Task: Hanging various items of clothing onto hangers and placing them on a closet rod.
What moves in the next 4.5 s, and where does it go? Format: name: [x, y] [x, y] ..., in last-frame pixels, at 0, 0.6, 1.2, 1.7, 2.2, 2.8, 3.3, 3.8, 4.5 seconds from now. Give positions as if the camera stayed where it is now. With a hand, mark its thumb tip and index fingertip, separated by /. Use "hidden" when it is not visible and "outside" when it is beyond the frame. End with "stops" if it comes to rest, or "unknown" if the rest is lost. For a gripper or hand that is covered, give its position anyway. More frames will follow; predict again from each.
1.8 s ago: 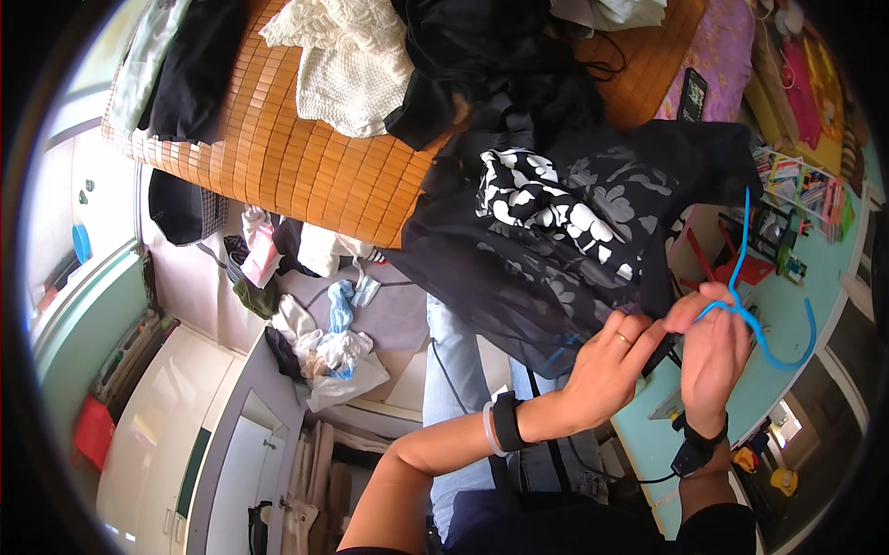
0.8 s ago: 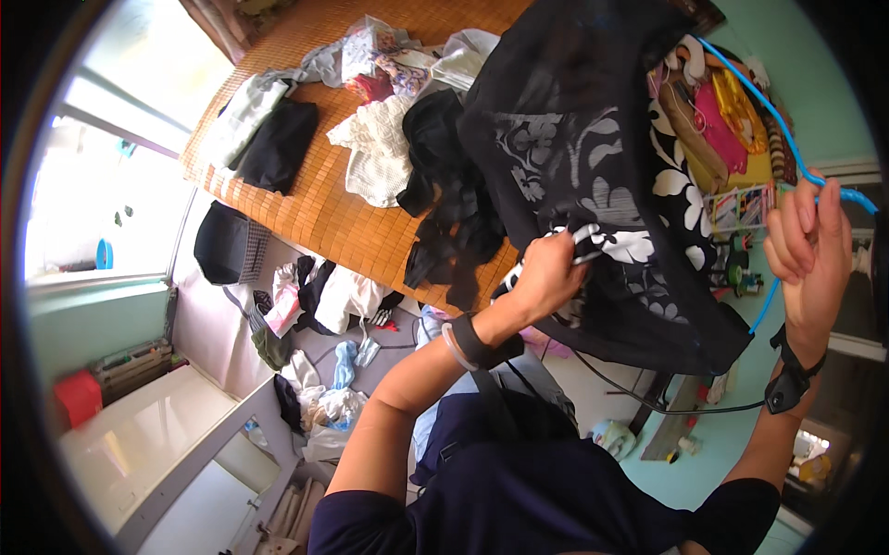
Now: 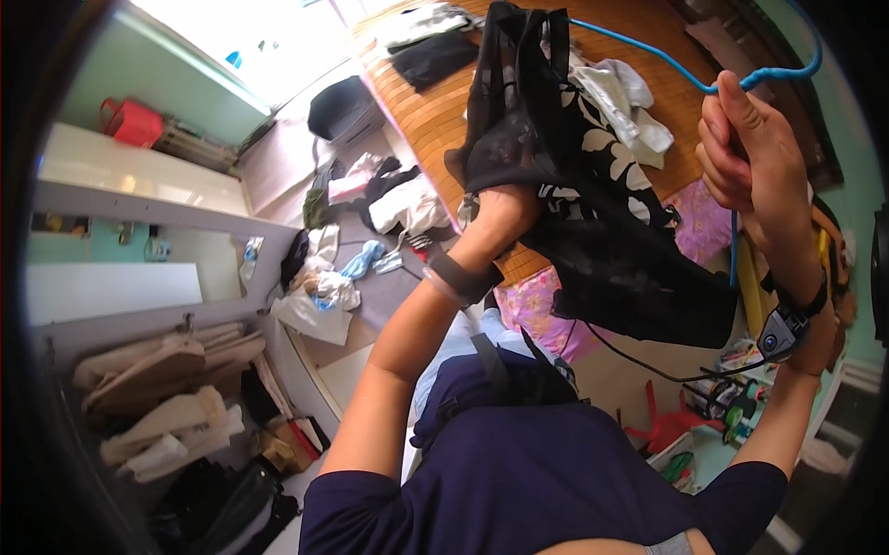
sheer black floral dress: [590, 187] [372, 259] [251, 427] [258, 462] [241, 466] [218, 461] [214, 456] [241, 501] [252, 496]
blue hanger: [715, 94] [419, 159] [187, 374] [182, 423] [164, 445] [147, 466] [129, 410] [210, 491] [247, 512]
left hand: [539, 173]/[533, 138] [375, 326]/[363, 307] [279, 412]/[254, 406] [226, 459]/[218, 447] [177, 453]/[160, 446] [154, 465]/[152, 466] [155, 492]/[153, 494] [209, 532]/[201, 530] [240, 549]/[230, 547]
right hand: [727, 68]/[727, 136] [260, 11]/[327, 51] [139, 350]/[161, 367] [160, 411]/[179, 401] [121, 419]/[139, 420] [113, 391]/[114, 384] [162, 306]/[155, 301] [216, 392]/[207, 401] [171, 405]/[166, 409]

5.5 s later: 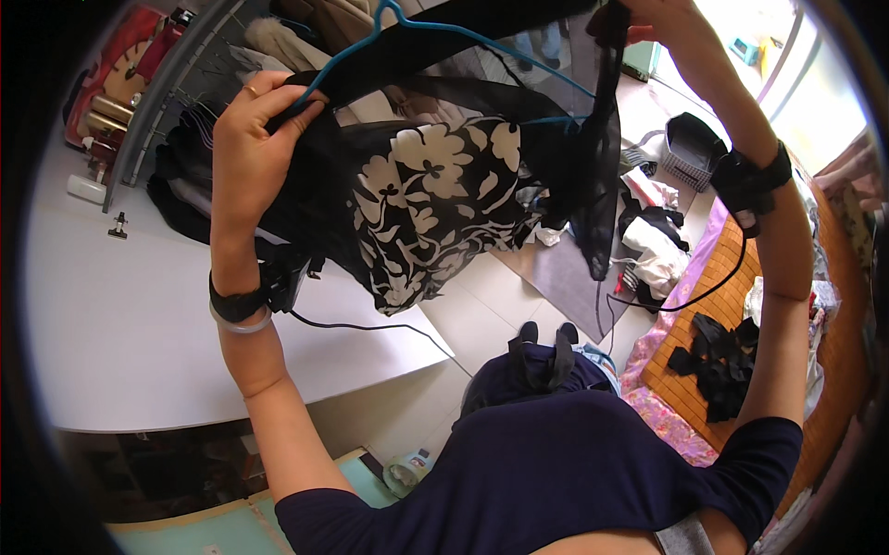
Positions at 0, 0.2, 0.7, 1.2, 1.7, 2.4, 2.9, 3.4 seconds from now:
sheer black floral dress: [431, 187] [422, 214] [418, 228] [420, 174] [427, 163] [429, 198] [456, 159] [425, 167]
blue hanger: [438, 55] [438, 86] [434, 100] [294, 58] [310, 34] outside outside outside
left hand: [308, 108]/[308, 94] [310, 122]/[311, 110] [319, 140]/[318, 133] [295, 79]/[288, 70] [297, 60]/[309, 54] [289, 12]/[318, 35] [368, 147]/[331, 137] [340, 202]/[331, 194]
right hand: outside/[593, 6] outside [584, 20]/[580, 14] [503, 184]/[511, 135] [523, 205]/[519, 193] outside outside outside

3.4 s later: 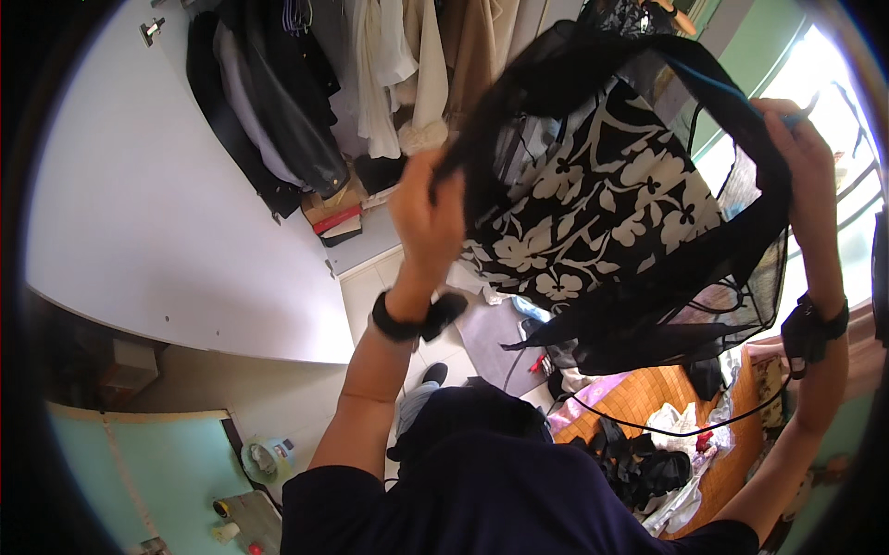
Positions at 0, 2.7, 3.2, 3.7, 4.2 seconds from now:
sheer black floral dress: [611, 215] [648, 251] [644, 265] [653, 273] [672, 260]
left hand: [463, 174]/[461, 159] [640, 198]/[636, 181] [529, 176]/[532, 162] [561, 227]/[555, 206] [564, 218]/[556, 208]

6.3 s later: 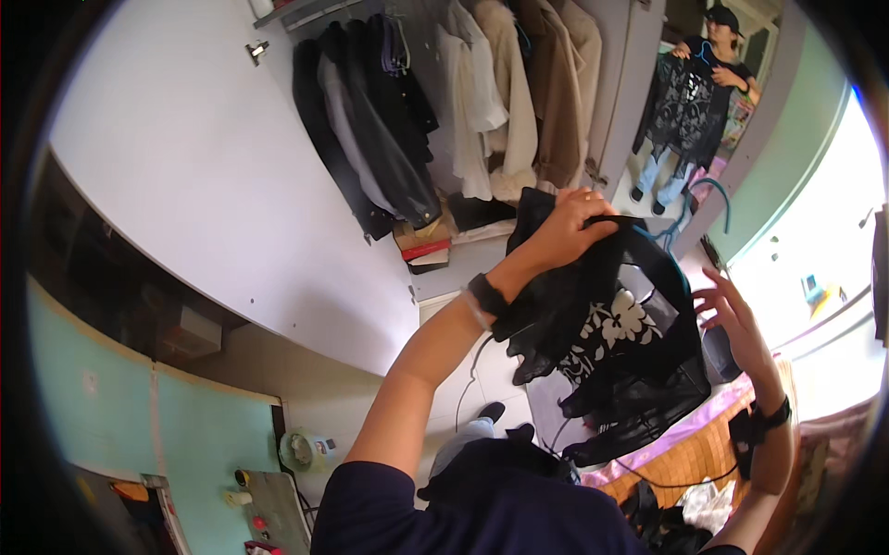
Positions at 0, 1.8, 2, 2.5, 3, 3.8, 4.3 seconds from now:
sheer black floral dress: [611, 333] [539, 213] [514, 203] [538, 186] [600, 243] [585, 215] [578, 197]
blue hanger: [670, 243] [568, 135] [569, 97] [617, 144] [648, 179] [612, 139] [596, 118]
bunch of purple, green and wire hangers: [394, 49] [394, 49] [394, 49] [394, 49] [394, 49] [403, 36] [361, 55]
left hand: [614, 224]/[611, 218] [533, 196]/[519, 188] [523, 153]/[510, 139] [511, 111]/[494, 90] [507, 65]/[504, 52] [417, 42]/[428, 19] [375, 29]/[373, 16]
right hand: [710, 302]/[708, 264] [524, 245]/[519, 245] [635, 129]/[638, 102] [650, 117]/[648, 105] [691, 200]/[694, 192] [675, 173]/[681, 169] [657, 137]/[659, 132]

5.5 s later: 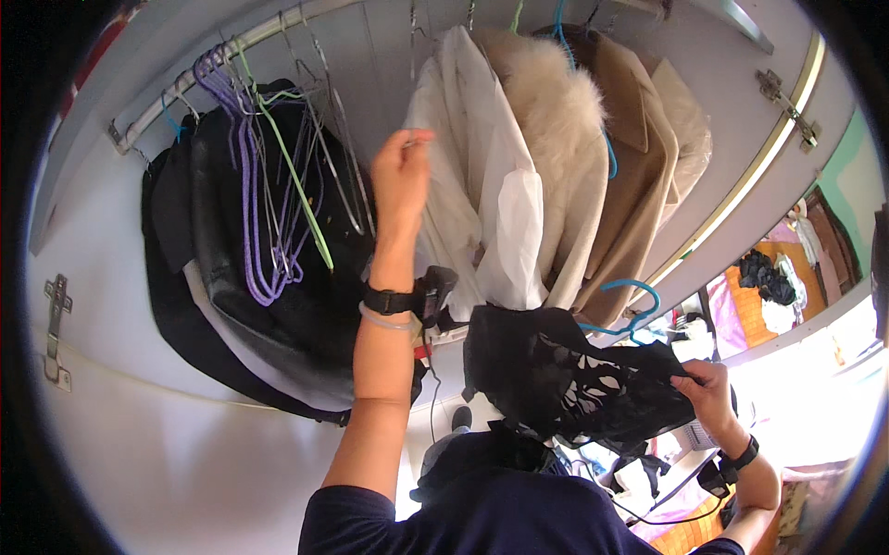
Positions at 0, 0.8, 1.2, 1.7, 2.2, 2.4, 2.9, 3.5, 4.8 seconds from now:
sheer black floral dress: [576, 382] [490, 223] [446, 194] [420, 200] [420, 200] [412, 159] [388, 130] [411, 178] [411, 178]
blue hanger: [611, 333] [461, 27] [401, 17] [380, 48] [380, 48] [386, 48] [385, 47] [365, 56] [365, 56]
blue hanger: [583, 90] [583, 90] [583, 90] [583, 90] [533, 60] [538, 101] [615, 107] [681, 176] [413, 98]
bunch of purple, green and wire hangers: [278, 180] [254, 180] [256, 177] [252, 186] [264, 183] stops
off-white blouse: [442, 180] [353, 184] [359, 189] [361, 209] stops
white shirt: [500, 180] [500, 180] [500, 180] [500, 180] [459, 81] [470, 70] [485, 108] [503, 161] [503, 161]
cream coat with fur collar: [563, 153] [563, 153] [563, 153] [563, 153] [528, 140] [520, 179] [487, 177] [571, 152] [571, 152]
left hand: [422, 141]/[431, 134] [309, 183]/[311, 165] [313, 190]/[315, 173] [332, 198]/[312, 171] [567, 216]/[586, 169] [516, 206]/[533, 161] [465, 218]/[481, 177] [430, 302]/[436, 274] [458, 267]/[468, 234]
right hand: [673, 379]/[676, 375] [563, 123]/[531, 108] [443, 86]/[419, 84] [425, 125]/[422, 110] [536, 146]/[534, 133] [536, 149]/[533, 141] [643, 102]/[629, 105] [710, 346]/[702, 337] [438, 152]/[435, 159]

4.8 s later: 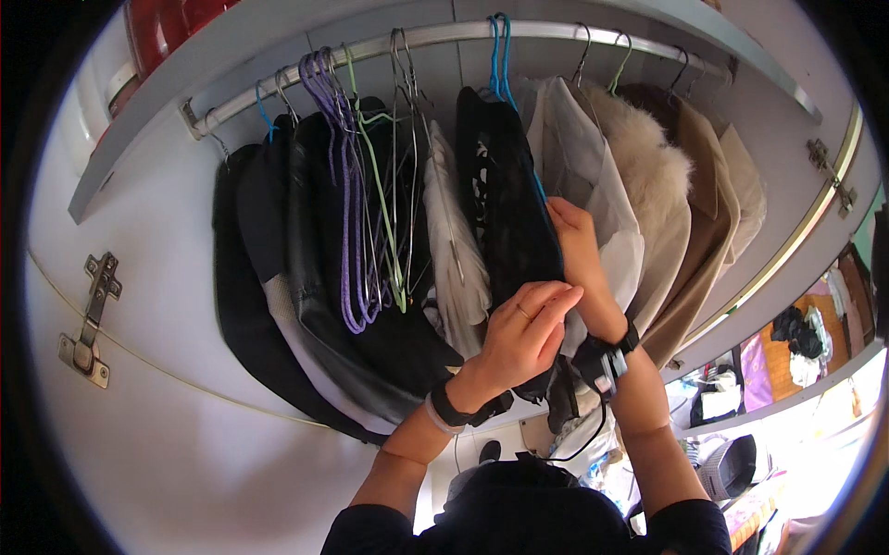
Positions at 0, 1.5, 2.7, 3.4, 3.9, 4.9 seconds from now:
blue hanger: [525, 146] [524, 169] stops
white shirt: [590, 194] [626, 229] [581, 202] [581, 202] [571, 179] [559, 181]
cream coat with fur collar: [653, 208] [653, 208] [656, 231] [668, 212] [626, 218] [617, 224]
brown coat: [706, 222] [706, 222] [706, 222] [717, 246] [684, 252] [677, 251]
beige coat: [743, 194] [743, 194] [743, 194] [743, 194] [743, 194] [710, 204]
left hand: [556, 312]/[576, 284] [522, 288]/[535, 261] [579, 349]/[599, 324] [641, 291]/[658, 270] [639, 212]/[604, 161] [631, 217]/[625, 195]
right hand: [539, 200]/[532, 205] [675, 155]/[672, 146] [676, 118]/[679, 100] [696, 146]/[692, 140] [649, 168]/[651, 143] [705, 171]/[710, 156]

